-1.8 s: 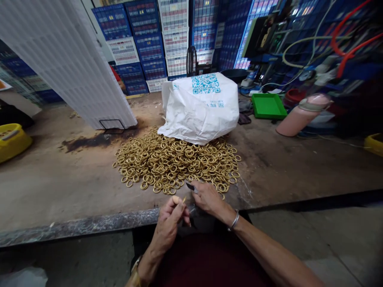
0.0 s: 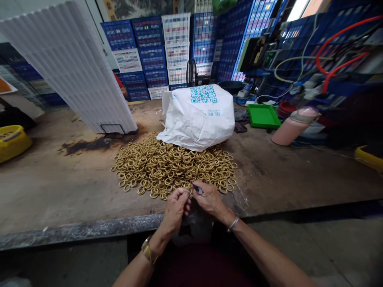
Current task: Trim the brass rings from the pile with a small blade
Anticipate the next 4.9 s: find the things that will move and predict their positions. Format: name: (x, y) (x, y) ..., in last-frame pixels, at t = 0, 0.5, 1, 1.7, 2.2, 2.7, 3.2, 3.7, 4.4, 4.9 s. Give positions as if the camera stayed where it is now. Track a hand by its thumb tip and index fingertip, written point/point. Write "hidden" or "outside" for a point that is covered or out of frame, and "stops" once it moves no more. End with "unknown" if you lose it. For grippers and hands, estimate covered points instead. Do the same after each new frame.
small trimming knife: (197, 190) (198, 190) (194, 192) (192, 202) (216, 186) (213, 200) (201, 192) (198, 198) (192, 207) (196, 197)
brass ring: (190, 194) (188, 195) (185, 195) (186, 200) (180, 202) (180, 216) hidden hidden hidden hidden
brass ring: hidden hidden hidden (215, 200) (213, 203) (202, 202) (190, 202) (187, 202) (185, 205) (191, 208)
left hand: (188, 191)/(189, 196) (186, 196)/(185, 199) (188, 198)/(189, 204) (187, 199)/(187, 206) (181, 199)/(182, 205) (182, 201)/(183, 206) (189, 204)/(189, 200) (188, 202)/(187, 207) (186, 202)/(187, 211) (187, 209)/(188, 218)
right hand: (195, 191)/(192, 192) (191, 193)/(187, 192) (186, 194)/(188, 198) (195, 205)/(190, 205) (211, 188)/(210, 190) (211, 205)/(211, 199) (193, 199)/(194, 199) (188, 200)/(193, 204) (193, 210)/(190, 212) (197, 199)/(194, 197)

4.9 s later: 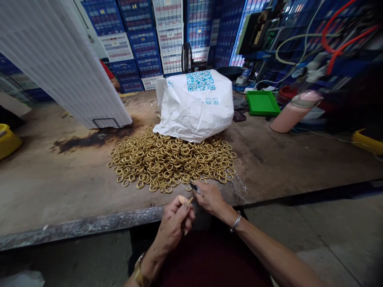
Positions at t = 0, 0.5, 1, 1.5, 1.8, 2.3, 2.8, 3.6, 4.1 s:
small trimming knife: (195, 188) (186, 181) (193, 173) (196, 181) (193, 181) (192, 183) (188, 197) (188, 187) (192, 188)
brass ring: (190, 200) (175, 212) hidden hidden hidden hidden hidden hidden hidden
brass ring: hidden hidden (181, 180) (189, 189) (184, 190) (182, 191) (181, 195) (173, 205) hidden
left hand: (187, 201)/(188, 209) (177, 197)/(180, 195) (178, 188)/(179, 187) (183, 195)/(187, 190) (183, 191)/(183, 193) (182, 192)/(184, 197) (181, 192)/(183, 199) (174, 196)/(175, 198) (174, 194)/(174, 198)
right hand: (196, 190)/(193, 189) (189, 182)/(187, 181) (184, 178)/(186, 181) (186, 183)/(188, 187) (183, 184)/(186, 186) (183, 187)/(186, 190) (190, 199)/(187, 201) (189, 191)/(190, 185) (194, 189)/(192, 188)

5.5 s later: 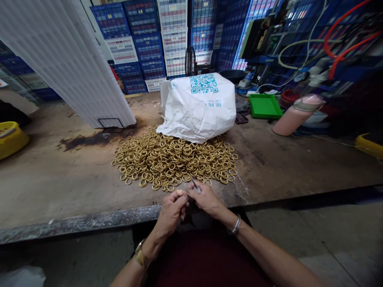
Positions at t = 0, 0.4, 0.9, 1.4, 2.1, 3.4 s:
small trimming knife: (196, 187) (196, 185) (198, 184) (190, 197) (209, 183) (197, 184)
brass ring: (187, 195) (187, 194) (187, 194) (183, 195) (179, 199) hidden
brass ring: hidden hidden hidden hidden (201, 184) (185, 188)
left hand: (188, 195)/(188, 198) (186, 195)/(187, 199) (184, 194)/(185, 200) (182, 193)/(183, 200) (180, 194)/(180, 198) (184, 188)/(187, 189)
right hand: (186, 190)/(189, 192) (187, 189)/(189, 191) (189, 189)/(191, 193) (190, 200)/(187, 203) (205, 184)/(206, 181) (187, 184)/(190, 190)

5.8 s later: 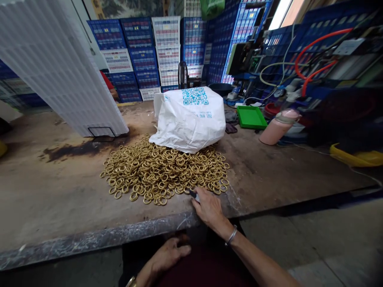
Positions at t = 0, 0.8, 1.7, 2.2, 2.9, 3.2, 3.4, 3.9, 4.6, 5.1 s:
small trimming knife: (194, 195) (196, 199) (193, 199) (187, 209) (201, 191) (198, 191) (194, 196) (191, 197) (186, 205) (183, 207)
brass ring: hidden (189, 205) (183, 206) (180, 208) (182, 211) (176, 218) (173, 220) hidden hidden hidden
brass ring: hidden hidden hidden hidden hidden hidden (189, 199) (178, 204) (178, 204) (176, 207)
right hand: (195, 199)/(194, 193) (194, 202)/(191, 200) (184, 202)/(186, 206) (189, 213)/(185, 215) (201, 193)/(204, 190) (200, 195)/(199, 192) (194, 199)/(192, 197) (182, 198)/(183, 203) (184, 206)/(183, 210) (185, 210)/(182, 211)

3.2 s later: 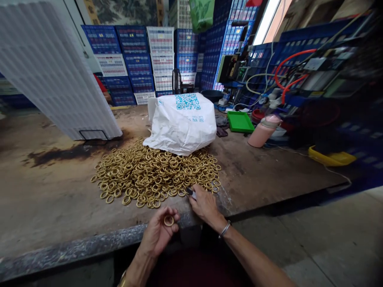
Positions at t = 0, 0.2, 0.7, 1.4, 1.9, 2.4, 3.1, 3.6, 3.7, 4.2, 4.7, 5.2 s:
small trimming knife: (191, 193) (187, 198) (184, 198) (180, 206) (177, 209) (185, 191) (185, 195) (183, 199) (184, 198) (183, 199) (178, 210) (178, 207)
brass ring: hidden (182, 201) (172, 206) (171, 206) (169, 208) (165, 214) hidden hidden hidden hidden hidden hidden
brass ring: hidden hidden hidden hidden hidden hidden (178, 200) (176, 209) (175, 208) (175, 208) (170, 209) (171, 209)
left hand: (169, 207)/(171, 212) (170, 205)/(170, 209) (172, 207)/(173, 210) (169, 205)/(171, 211) (169, 206)/(171, 215) (165, 206)/(166, 212) (172, 206)/(172, 203) (173, 210)/(178, 206) (173, 209)/(178, 208) (173, 207)/(174, 216) stops
right hand: (193, 196)/(192, 193) (187, 200)/(185, 199) (175, 199)/(176, 205) (178, 207)/(176, 211) (179, 212)/(175, 213) (184, 194)/(186, 191) (184, 198)/(183, 199) (176, 207)/(178, 206) (175, 205)/(178, 206) (174, 203)/(177, 206) (179, 212)/(177, 216) (179, 210)/(177, 214)

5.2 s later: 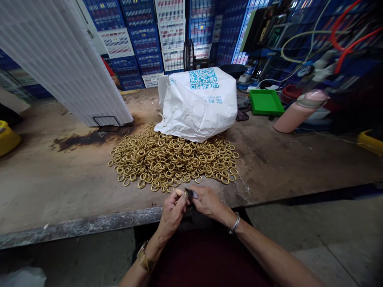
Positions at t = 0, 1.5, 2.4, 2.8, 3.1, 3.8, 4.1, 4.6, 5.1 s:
small trimming knife: (191, 194) (189, 180) (196, 179) (194, 185) (194, 185) (189, 197) (188, 192) (190, 182) (195, 184)
brass ring: (186, 195) (170, 211) hidden hidden hidden hidden hidden hidden hidden
brass ring: hidden hidden (187, 190) (185, 191) (184, 192) (181, 195) (181, 197) (178, 201) hidden
left hand: (186, 194)/(186, 202) (172, 195)/(175, 196) (181, 196)/(186, 189) (184, 193)/(185, 196) (184, 192)/(186, 201) (184, 193)/(184, 200) (183, 198)/(184, 205) (179, 197)/(180, 199) (177, 190)/(177, 194)
right hand: (193, 197)/(191, 200) (192, 183)/(189, 181) (188, 187)/(191, 188) (185, 188)/(190, 192) (185, 191)/(190, 193) (192, 199)/(189, 200) (194, 195)/(190, 194) (193, 185)/(191, 182) (188, 189)/(190, 192)

